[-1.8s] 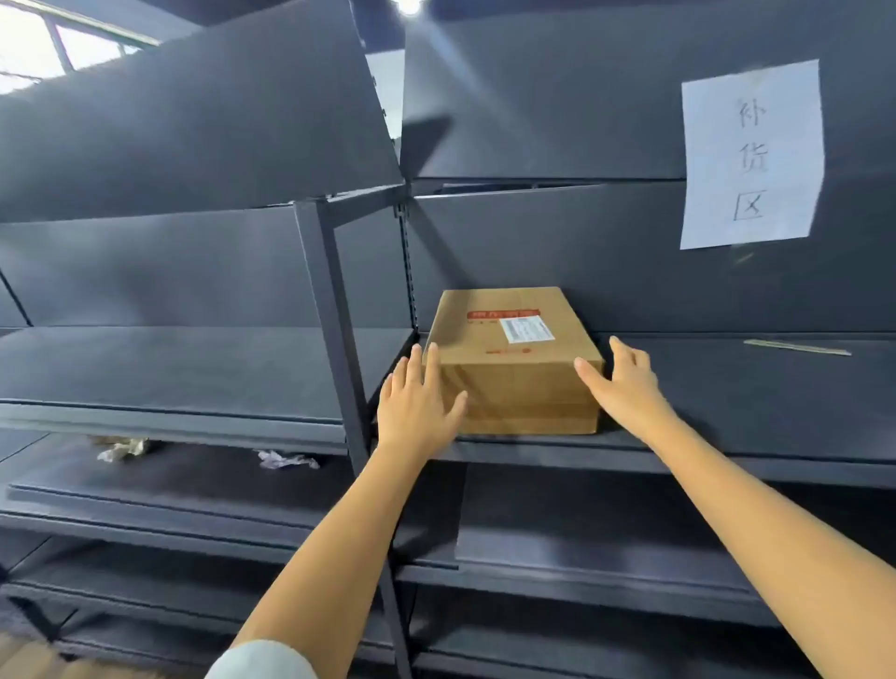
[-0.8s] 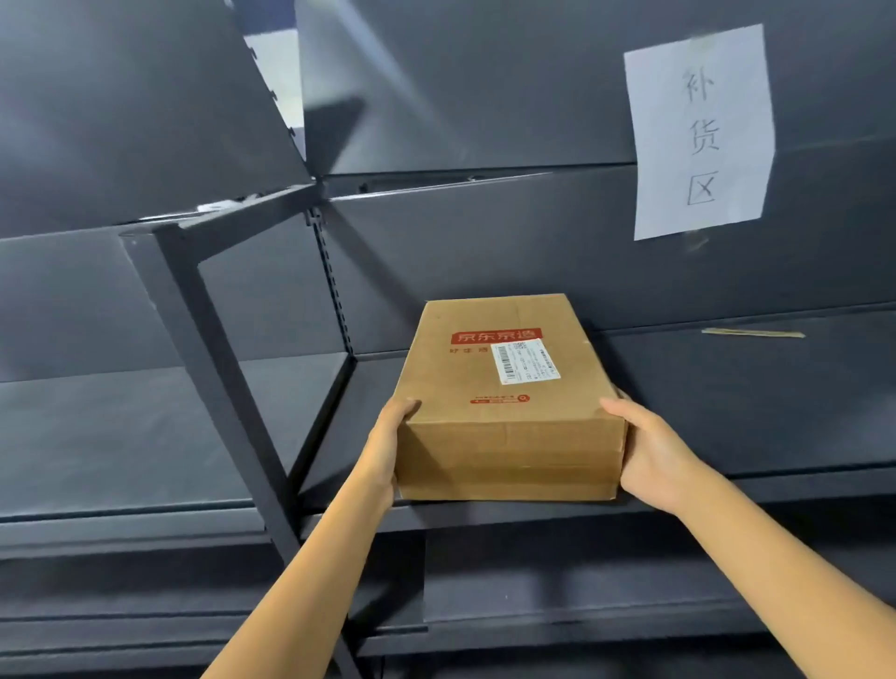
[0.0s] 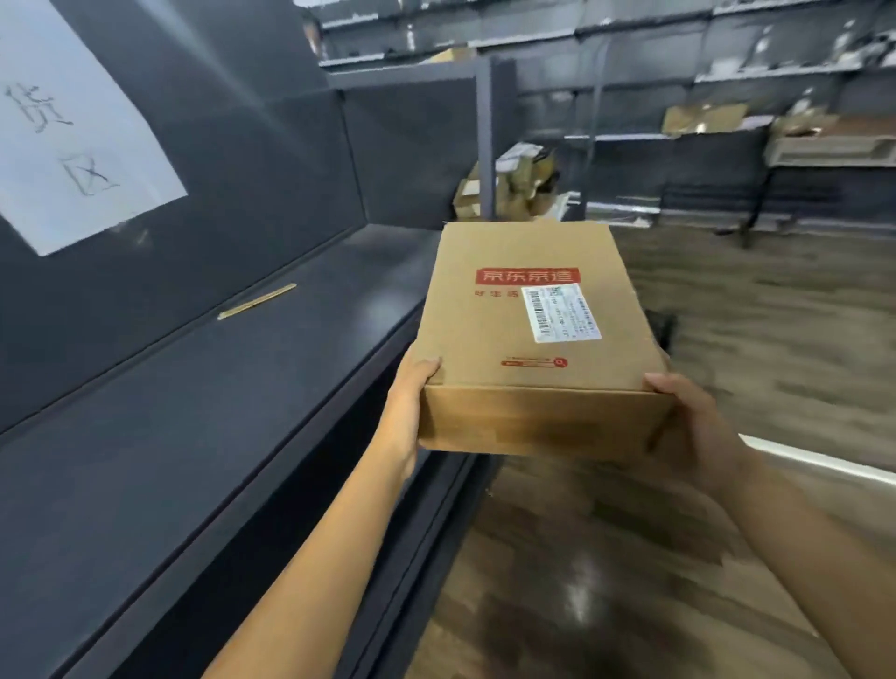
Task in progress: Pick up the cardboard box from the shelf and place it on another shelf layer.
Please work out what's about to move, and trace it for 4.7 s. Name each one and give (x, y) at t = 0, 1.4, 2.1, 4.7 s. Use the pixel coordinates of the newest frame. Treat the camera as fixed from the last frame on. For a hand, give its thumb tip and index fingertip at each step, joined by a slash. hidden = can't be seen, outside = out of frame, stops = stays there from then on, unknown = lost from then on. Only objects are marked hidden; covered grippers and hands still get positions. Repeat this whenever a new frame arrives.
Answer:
flat cardboard box with red logo: (539, 336) (702, 282) (737, 252) (538, 226)
left hand: (435, 356)/(446, 347) (635, 295)/(629, 298) (685, 275)/(668, 277) (561, 251)/(532, 268)
right hand: (636, 374)/(613, 358) (765, 339)/(770, 319) (793, 301)/(794, 277) (558, 220)/(527, 234)

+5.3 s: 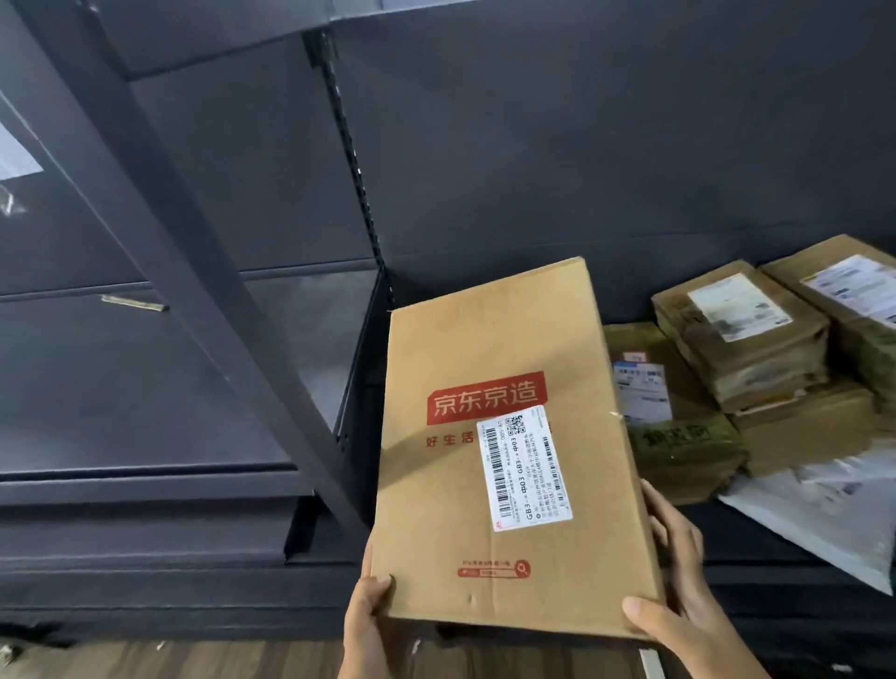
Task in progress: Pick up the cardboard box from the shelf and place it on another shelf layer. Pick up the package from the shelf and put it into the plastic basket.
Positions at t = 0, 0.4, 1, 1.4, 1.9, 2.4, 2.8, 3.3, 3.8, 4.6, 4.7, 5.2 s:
flat cardboard box with red logo: (507, 448) (511, 436) (518, 417) (510, 449) (513, 440) (507, 425) (499, 419) (496, 430) stops
cardboard package with yellow tape and handwriting: (665, 413) (665, 413) (665, 413) (665, 413) (665, 413) (665, 413) (665, 413) (665, 413) (652, 415) (658, 372) (652, 356) (593, 342)

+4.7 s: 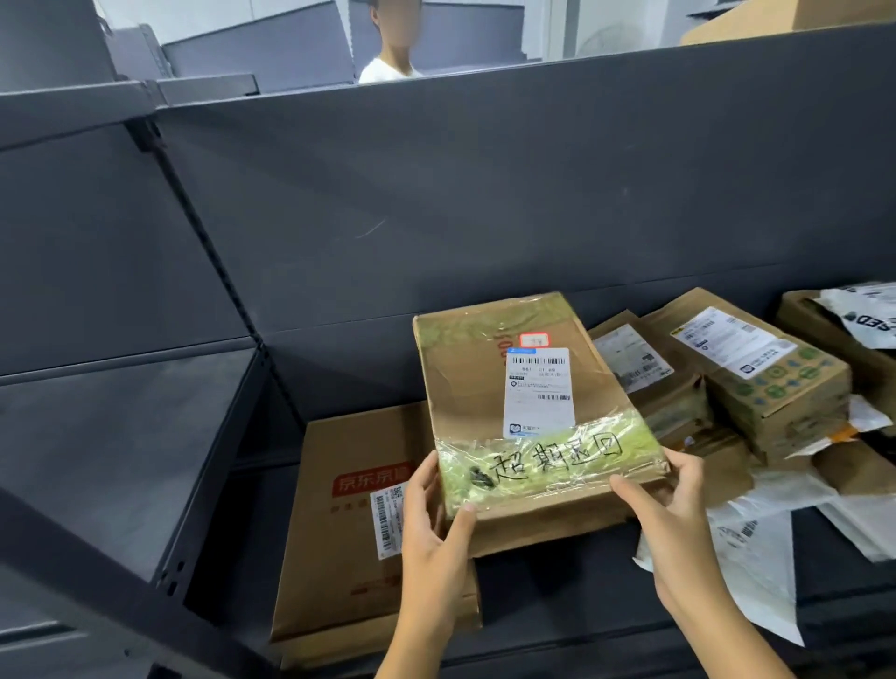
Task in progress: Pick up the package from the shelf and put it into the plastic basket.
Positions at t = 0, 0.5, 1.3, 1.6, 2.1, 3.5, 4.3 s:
cardboard package with yellow tape and handwriting: (536, 420) (469, 414) (436, 414) (440, 402) (471, 398) outside outside
left hand: (471, 503)/(447, 450) (400, 557)/(368, 471) (349, 567)/(338, 471) (348, 558)/(336, 452) (361, 502)/(343, 412) outside outside
right hand: (603, 476)/(641, 450) (551, 479)/(570, 453) (500, 577)/(516, 477) (543, 535)/(550, 460) (598, 442)/(581, 421) outside outside

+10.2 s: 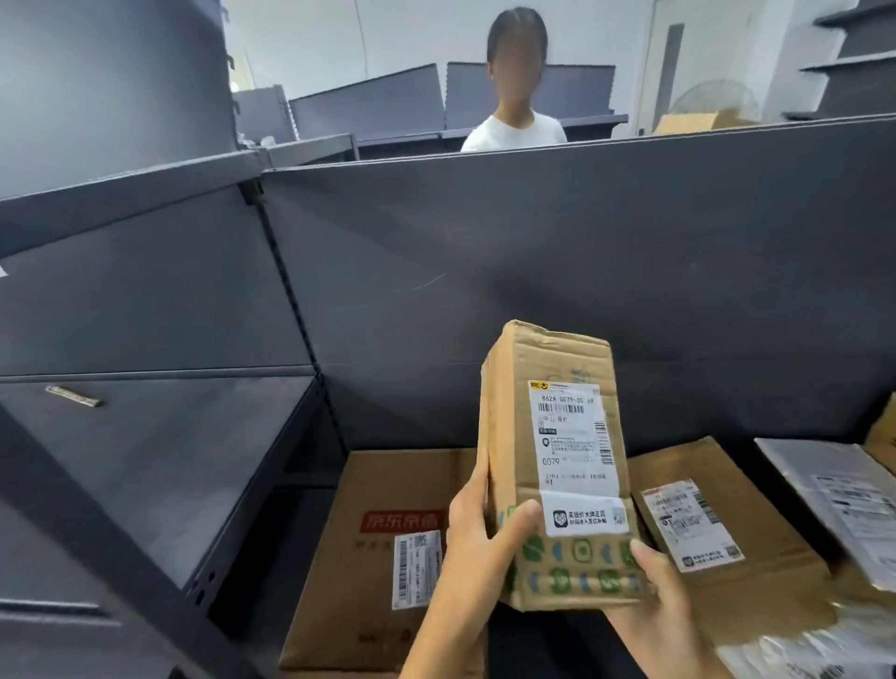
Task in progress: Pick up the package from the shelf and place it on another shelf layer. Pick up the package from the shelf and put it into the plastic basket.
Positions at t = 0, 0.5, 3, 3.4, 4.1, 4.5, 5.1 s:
long cardboard package with green pattern: (560, 466) (396, 526) (349, 475) stops
small cardboard package with pale label and handwriting: (557, 519) (557, 519) (550, 504) (555, 515) (571, 478) (537, 510) (549, 443)
left hand: (544, 504)/(507, 442) (353, 557)/(380, 542) (494, 513)/(506, 531) (495, 520)/(499, 538) (517, 490)/(529, 458) (485, 457)/(511, 453) (492, 476)/(487, 433)
right hand: (611, 523)/(576, 501) (437, 568)/(437, 527) (519, 518)/(572, 485) (552, 520)/(593, 496) (607, 554)/(608, 479) (620, 516)/(612, 469) (610, 488)/(618, 462)

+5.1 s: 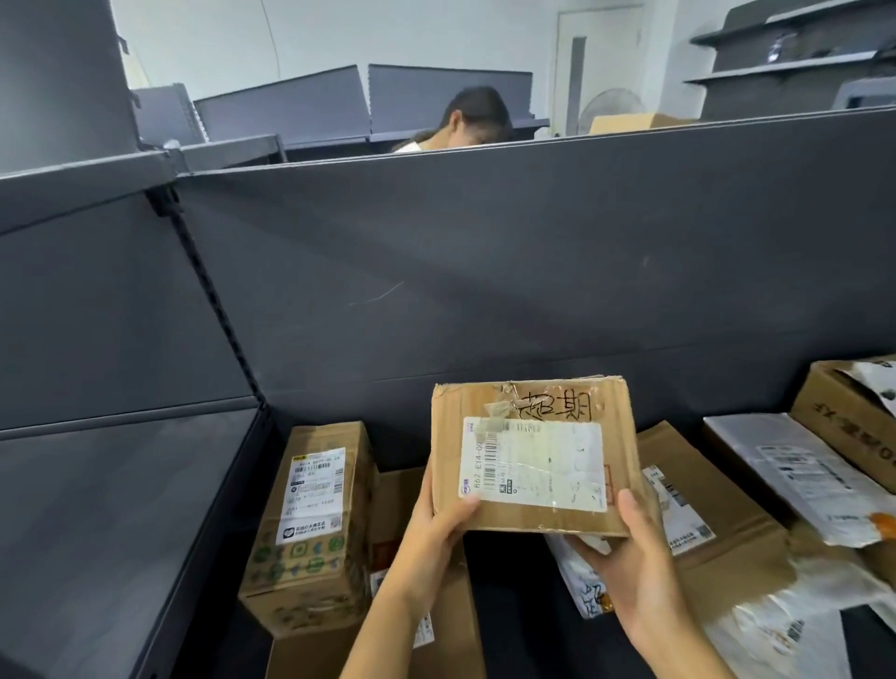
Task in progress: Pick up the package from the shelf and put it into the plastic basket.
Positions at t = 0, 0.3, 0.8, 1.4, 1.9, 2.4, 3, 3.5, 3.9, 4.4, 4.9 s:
small cardboard package with pale label and handwriting: (535, 455) (535, 503) (610, 542) outside outside hidden outside outside outside outside hidden
left hand: (486, 503)/(468, 451) (459, 477)/(464, 439) (529, 492)/(530, 454) (820, 592)/(823, 560) outside outside outside outside outside unknown
right hand: (605, 495)/(604, 465) (607, 544)/(600, 493) (706, 565)/(671, 521) outside unknown

